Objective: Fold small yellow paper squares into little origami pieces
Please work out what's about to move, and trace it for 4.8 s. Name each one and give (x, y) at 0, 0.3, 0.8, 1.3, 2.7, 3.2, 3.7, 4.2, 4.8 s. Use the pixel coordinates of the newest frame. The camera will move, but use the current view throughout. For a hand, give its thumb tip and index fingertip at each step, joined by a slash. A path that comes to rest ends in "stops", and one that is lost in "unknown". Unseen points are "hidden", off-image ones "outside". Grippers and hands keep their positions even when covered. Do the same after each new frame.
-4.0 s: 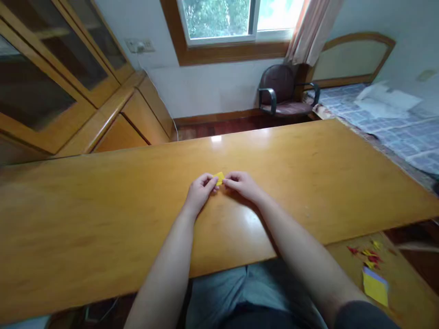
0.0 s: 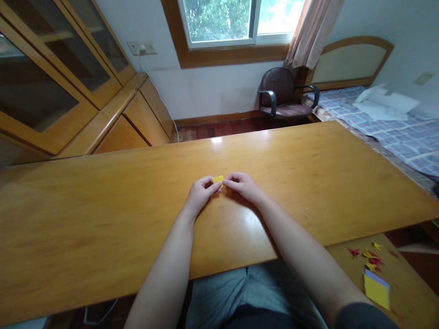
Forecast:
left hand: (222, 184)/(218, 189) (222, 183)/(217, 189) (221, 181)/(218, 187) (219, 178)/(219, 182) (219, 180)/(218, 183) (220, 181)/(217, 177) (218, 180)/(214, 171) stops
right hand: (223, 183)/(225, 187) (223, 184)/(225, 189) (222, 183)/(224, 185) (227, 179)/(227, 182) (224, 181)/(223, 178) (223, 182)/(226, 175) (223, 185)/(219, 182) stops

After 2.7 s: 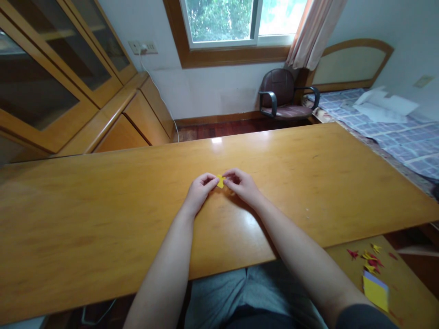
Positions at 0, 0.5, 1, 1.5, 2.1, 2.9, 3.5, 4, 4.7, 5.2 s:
left hand: (220, 180)/(218, 183) (221, 181)/(217, 177) (218, 180)/(215, 171) (218, 181)/(215, 169) (219, 182)/(217, 171) stops

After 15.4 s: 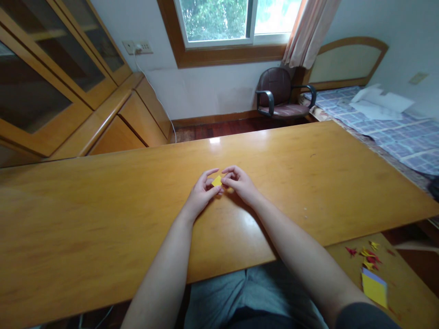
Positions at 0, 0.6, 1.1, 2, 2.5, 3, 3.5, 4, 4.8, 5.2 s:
small folded yellow paper: (217, 182) (220, 178) (217, 181) (216, 182) (228, 170) (221, 175) stops
left hand: (222, 187)/(218, 171) (221, 188)/(218, 172) (223, 186)/(217, 170) (223, 187)/(216, 169) (222, 186)/(214, 169) (223, 185)/(220, 186) (219, 181)/(215, 183) (221, 183)/(216, 187) stops
right hand: (222, 180)/(224, 174) (225, 176)/(227, 171) (221, 181)/(223, 175) (221, 180)/(223, 175) (231, 170)/(235, 166) (226, 175)/(227, 169) (222, 179)/(226, 173) (221, 183)/(223, 173) (223, 179)/(229, 170) (221, 183)/(225, 171)

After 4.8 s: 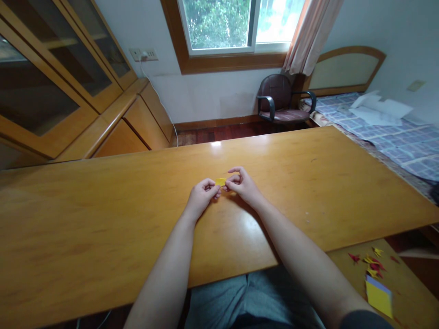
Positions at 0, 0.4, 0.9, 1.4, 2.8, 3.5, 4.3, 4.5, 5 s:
right hand: (225, 183)/(230, 174) (223, 186)/(226, 174) (226, 183)/(227, 174) (223, 186)/(227, 176) (224, 183)/(227, 174) (221, 186)/(223, 181) (223, 184)/(220, 183) stops

